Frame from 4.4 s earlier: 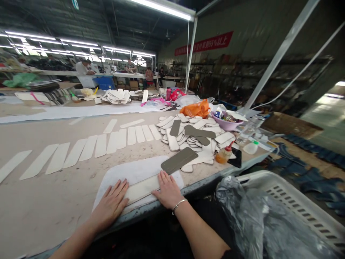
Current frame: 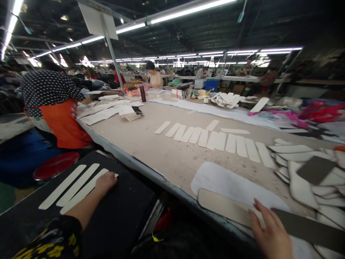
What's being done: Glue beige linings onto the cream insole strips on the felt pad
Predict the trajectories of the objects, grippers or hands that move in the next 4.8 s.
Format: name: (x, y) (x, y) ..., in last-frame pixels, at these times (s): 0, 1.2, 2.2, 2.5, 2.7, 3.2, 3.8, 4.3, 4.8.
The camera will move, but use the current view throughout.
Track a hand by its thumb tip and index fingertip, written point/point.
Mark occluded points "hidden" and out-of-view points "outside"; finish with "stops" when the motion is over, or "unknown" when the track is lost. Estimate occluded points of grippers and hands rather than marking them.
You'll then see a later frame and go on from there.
olive-backed cream insole strip: (229, 208) (250, 215) stops
beige lining strip: (86, 191) (237, 186) (255, 214) (243, 212) (239, 210) (235, 208) stops
right hand: (253, 213)/(256, 201) (274, 216)/(262, 213) (313, 239)/(300, 235) (290, 233)/(284, 222) (280, 227)/(289, 210) (269, 218)/(284, 207) (269, 220)/(276, 206) stops

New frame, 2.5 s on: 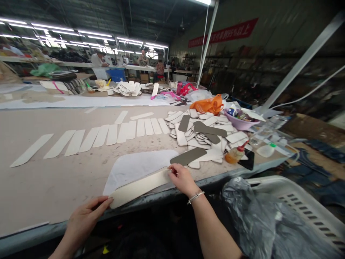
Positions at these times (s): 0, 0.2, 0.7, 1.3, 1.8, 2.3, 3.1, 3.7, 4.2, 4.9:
left hand: (112, 199)/(110, 200) (116, 195)/(113, 195) (118, 194)/(114, 190) (117, 196)/(114, 192) (111, 211)/(119, 204) (111, 212)/(118, 205) (112, 211)/(119, 205) (113, 211)/(119, 205) (111, 212)/(118, 205) (131, 210)/(135, 187)
right hand: (172, 173)/(169, 168) (171, 172)/(173, 157) (167, 171)/(173, 157) (168, 172)/(170, 159) (169, 172)/(170, 160) (170, 172)/(170, 161) (169, 171)/(172, 161) (123, 214)/(125, 189) (155, 183)/(160, 168) (155, 184)/(159, 169)

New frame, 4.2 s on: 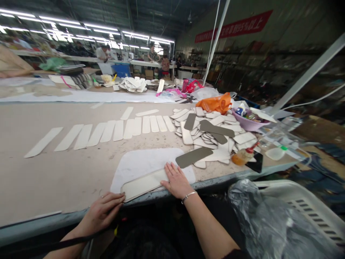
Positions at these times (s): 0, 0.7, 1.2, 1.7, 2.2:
olive-backed cream insole strip: (147, 184) (147, 184) (147, 184) (152, 182) (168, 145)
beige lining strip: (147, 183) (147, 183) (147, 183) (152, 181) (168, 144)
left hand: (118, 207)/(124, 201) (137, 206)/(141, 184) (134, 211)/(137, 187) (134, 208)/(137, 187) (122, 201)/(121, 182)
right hand: (161, 181)/(165, 166) (161, 182)/(165, 167) (143, 200)/(146, 177) (170, 171)/(173, 164) (192, 149)/(190, 153)

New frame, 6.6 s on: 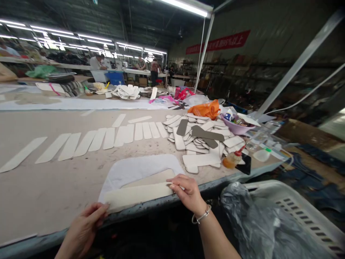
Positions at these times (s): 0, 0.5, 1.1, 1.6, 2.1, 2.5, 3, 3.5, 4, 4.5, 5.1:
beige lining strip: (139, 194) (143, 186) (145, 184) stops
right hand: (172, 186)/(166, 185) (173, 173)/(179, 161) (171, 172)/(177, 161) (171, 173)/(175, 163) (172, 173)/(175, 163) (171, 172)/(175, 164) (171, 172)/(172, 169) (171, 172)/(172, 170) (171, 172)/(173, 166) (172, 172)/(173, 164) (172, 171)/(180, 160)

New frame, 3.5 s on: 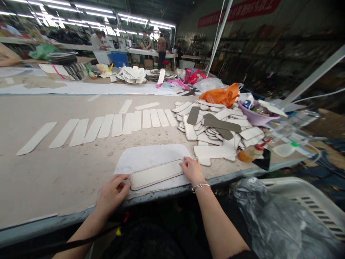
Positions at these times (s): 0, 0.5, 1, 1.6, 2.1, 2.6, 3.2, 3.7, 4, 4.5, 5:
beige lining strip: (157, 174) (158, 174) (158, 174) (158, 175) (163, 175) (163, 175) (163, 175) (163, 175) (163, 175) (163, 175) (165, 179)
left hand: (131, 182)/(130, 177) (134, 181)/(131, 177) (133, 180)/(131, 177) (133, 180)/(132, 177) (133, 181)/(132, 177) (129, 183)/(130, 175) (131, 195)/(134, 190) (150, 192)/(153, 172) (148, 192)/(152, 173) (148, 189)/(153, 172) (142, 182)/(142, 176)
right hand: (182, 163)/(182, 160) (182, 163)/(183, 157) (183, 163)/(184, 154) (183, 162)/(192, 151) (144, 199)/(147, 176) unknown

